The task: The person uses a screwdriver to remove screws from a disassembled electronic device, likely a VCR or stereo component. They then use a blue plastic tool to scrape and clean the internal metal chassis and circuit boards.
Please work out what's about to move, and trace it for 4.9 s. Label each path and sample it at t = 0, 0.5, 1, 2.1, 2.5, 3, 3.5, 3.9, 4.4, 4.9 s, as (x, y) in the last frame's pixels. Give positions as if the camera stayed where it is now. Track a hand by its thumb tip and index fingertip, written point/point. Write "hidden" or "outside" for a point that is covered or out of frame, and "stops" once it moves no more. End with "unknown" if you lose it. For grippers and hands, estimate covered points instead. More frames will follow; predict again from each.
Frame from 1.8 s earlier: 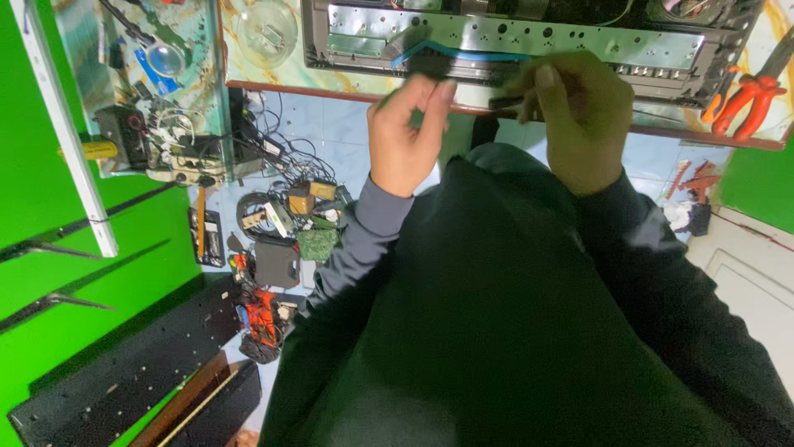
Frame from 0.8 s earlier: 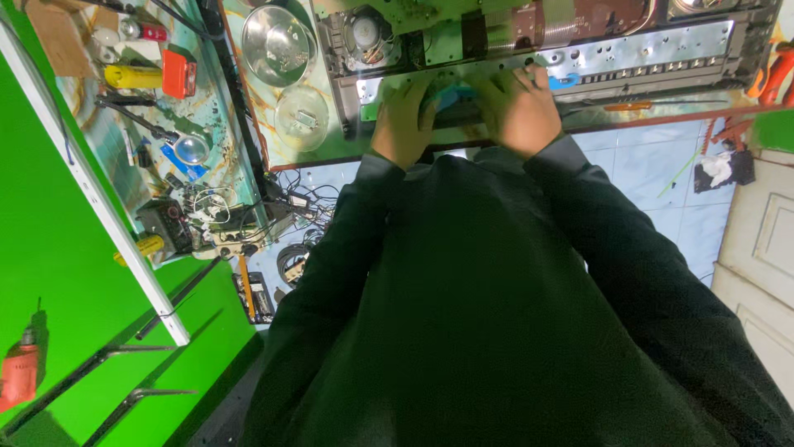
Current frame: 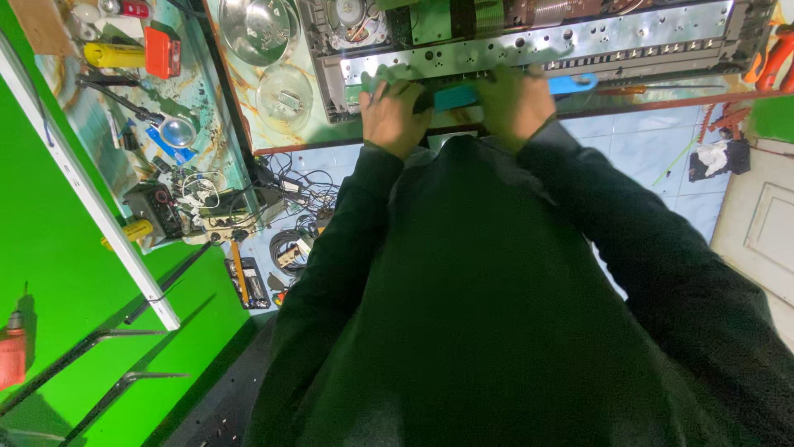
blue plastic brush tool with hooked handle: (511, 91) (512, 89) (520, 90) (506, 84) (568, 70) (565, 74) (551, 76) (601, 66) (608, 72) (597, 77)
left hand: (426, 114)/(420, 88) (420, 105)/(418, 103) (421, 104)/(418, 101) (417, 103)/(417, 102) (433, 103)/(416, 72) (471, 109)/(454, 74) (466, 104)/(467, 83) (496, 94)/(482, 73) (475, 113)/(480, 89) (479, 116)/(489, 94)
right hand: (490, 88)/(481, 79) (490, 97)/(482, 83) (495, 99)/(494, 99) (485, 86)/(488, 88) (546, 72)/(537, 66) (542, 82)/(535, 60) (532, 93)/(520, 75) (572, 70)/(570, 57) (581, 80)/(578, 65) (576, 84)/(578, 75)

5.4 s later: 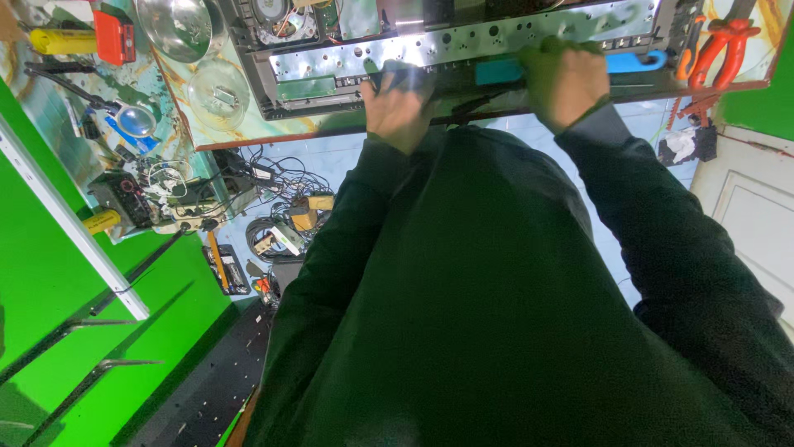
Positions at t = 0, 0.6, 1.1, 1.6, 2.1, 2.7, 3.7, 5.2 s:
blue plastic brush tool with hooked handle: (567, 66) (541, 64) (557, 84) (546, 75) (545, 76) (550, 71) (515, 98) (569, 74)
left hand: (432, 104)/(431, 81) (425, 95)/(426, 78) (427, 98)/(422, 68) (450, 99)/(446, 76) (419, 101)/(428, 71) (438, 97)/(423, 65) (456, 100)/(441, 67) (469, 91)/(441, 61)
right hand: (520, 66)/(517, 62) (516, 68)/(510, 62) (524, 80)/(526, 72) (513, 73)/(512, 65) (510, 85)/(517, 74) (512, 78)/(511, 66) (489, 110)/(494, 77) (526, 90)/(530, 64)

